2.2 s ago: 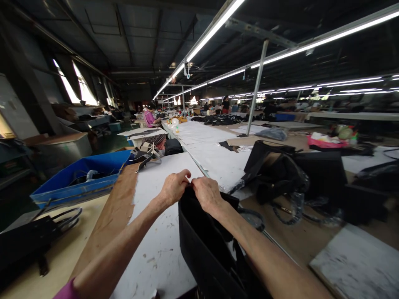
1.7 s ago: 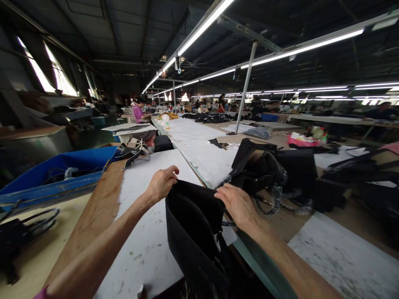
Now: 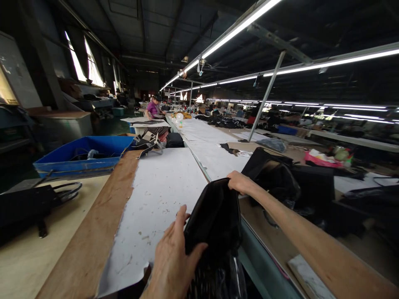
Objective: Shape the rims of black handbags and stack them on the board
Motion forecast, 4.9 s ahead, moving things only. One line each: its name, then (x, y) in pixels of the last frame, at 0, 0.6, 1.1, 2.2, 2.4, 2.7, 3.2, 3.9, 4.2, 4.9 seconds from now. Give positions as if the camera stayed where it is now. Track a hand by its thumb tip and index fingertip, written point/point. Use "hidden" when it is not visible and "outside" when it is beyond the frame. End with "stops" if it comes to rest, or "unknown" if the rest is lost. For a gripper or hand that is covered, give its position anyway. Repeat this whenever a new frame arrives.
black handbag with plastic-wrapped handles: (214, 224) (204, 220) (198, 217) (201, 216) (200, 215) (201, 215) (201, 214) (209, 213) (209, 216) (210, 218)
left hand: (202, 245)/(185, 207) (172, 209)/(177, 203) (172, 211)/(175, 202) (185, 201)/(187, 200) (185, 200)/(188, 201) (186, 199)/(188, 202) (185, 194)/(185, 201) (207, 191)/(206, 190) (215, 190)/(216, 188) (211, 187)/(219, 182)
right hand: (231, 188)/(228, 189) (238, 195)/(241, 193) (210, 197)/(209, 199) (214, 185)/(210, 179) (214, 184)/(210, 183) (214, 183)/(211, 185) (213, 183)/(213, 186) (234, 197)/(241, 182) (239, 194)/(235, 188) (240, 191)/(233, 188)

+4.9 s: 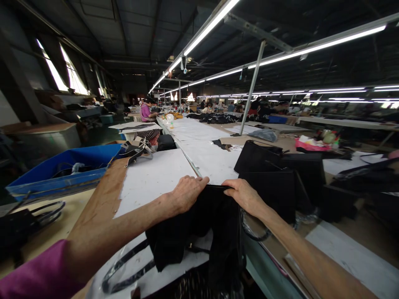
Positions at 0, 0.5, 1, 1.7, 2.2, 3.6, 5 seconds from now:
black handbag with plastic-wrapped handles: (196, 226) (191, 226) (193, 225) (190, 225) (190, 226) (191, 227) (207, 216)
left hand: (196, 191)/(205, 185) (195, 193)/(208, 186) (205, 190)/(207, 191) (203, 186)/(206, 190) (205, 186)/(209, 181) (163, 209)/(160, 220) (180, 227)/(172, 200)
right hand: (226, 191)/(220, 189) (223, 193)/(217, 193) (224, 191)/(217, 190) (216, 191)/(216, 189) (213, 188)/(213, 189) (198, 187)/(203, 194) (239, 194)/(245, 195)

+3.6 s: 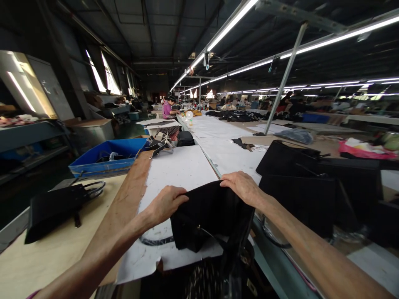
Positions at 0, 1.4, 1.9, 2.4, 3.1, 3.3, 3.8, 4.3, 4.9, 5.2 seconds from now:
black handbag with plastic-wrapped handles: (212, 218) (228, 210) (221, 199) (207, 214) stops
left hand: (187, 196)/(185, 206) (202, 216)/(194, 191) (193, 179)/(192, 182) (195, 182)/(197, 185) (195, 184)/(194, 187) (196, 183)/(194, 185) (198, 181)/(195, 183) (199, 183)/(197, 186) (198, 184)/(198, 188) (202, 192)/(201, 186)
right hand: (220, 182)/(224, 189) (265, 194)/(271, 196) unknown

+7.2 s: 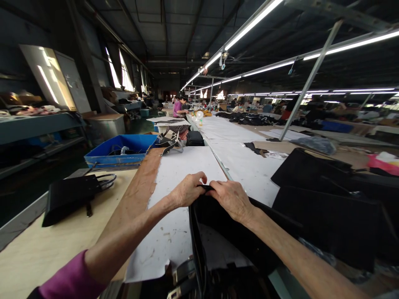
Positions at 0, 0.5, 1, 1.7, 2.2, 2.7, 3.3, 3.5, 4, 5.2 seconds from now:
black handbag with plastic-wrapped handles: (228, 237) (225, 247) (260, 251) (252, 237) (246, 233) (254, 235) (254, 234) (255, 234) (253, 233) (235, 221)
left hand: (203, 190)/(208, 186) (201, 191)/(207, 179) (221, 235)/(203, 194) (201, 207)/(203, 198) (200, 196)/(202, 198) (202, 192)/(207, 193) (220, 191)/(217, 193) (221, 190)/(217, 196) (238, 190)/(239, 191) (224, 176)/(223, 179)
right hand: (208, 192)/(212, 190) (207, 193)/(204, 187) (242, 186)/(247, 191) (253, 199)/(244, 189) (251, 199)/(240, 189) (252, 199)/(240, 189) (252, 199)/(240, 190) (252, 199)/(240, 190) (250, 198)/(238, 189) (236, 181)/(240, 186)

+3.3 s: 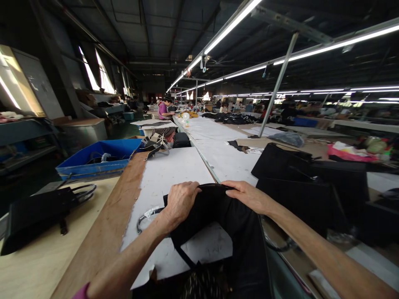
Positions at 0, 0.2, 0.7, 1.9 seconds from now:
black handbag with plastic-wrapped handles: (221, 223) (222, 223) (221, 222) (209, 215)
left hand: (199, 189)/(196, 191) (199, 187)/(196, 193) (215, 186)/(217, 186) (203, 174)/(203, 177)
right hand: (226, 192)/(217, 186) (226, 192)/(217, 186) (224, 192)/(215, 185) (214, 178)/(218, 182)

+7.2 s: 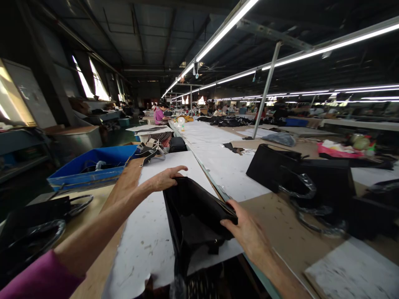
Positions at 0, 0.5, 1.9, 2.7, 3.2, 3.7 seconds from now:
left hand: (175, 186)/(190, 173) (182, 182)/(196, 175) (192, 185)/(193, 187) (201, 185)/(206, 183) (204, 187)/(204, 189) (197, 181)/(197, 183)
right hand: (224, 217)/(226, 200) (229, 206)/(224, 199) (227, 203)/(226, 201) (225, 202)/(227, 200) (226, 202)/(226, 191) (226, 196)/(225, 194)

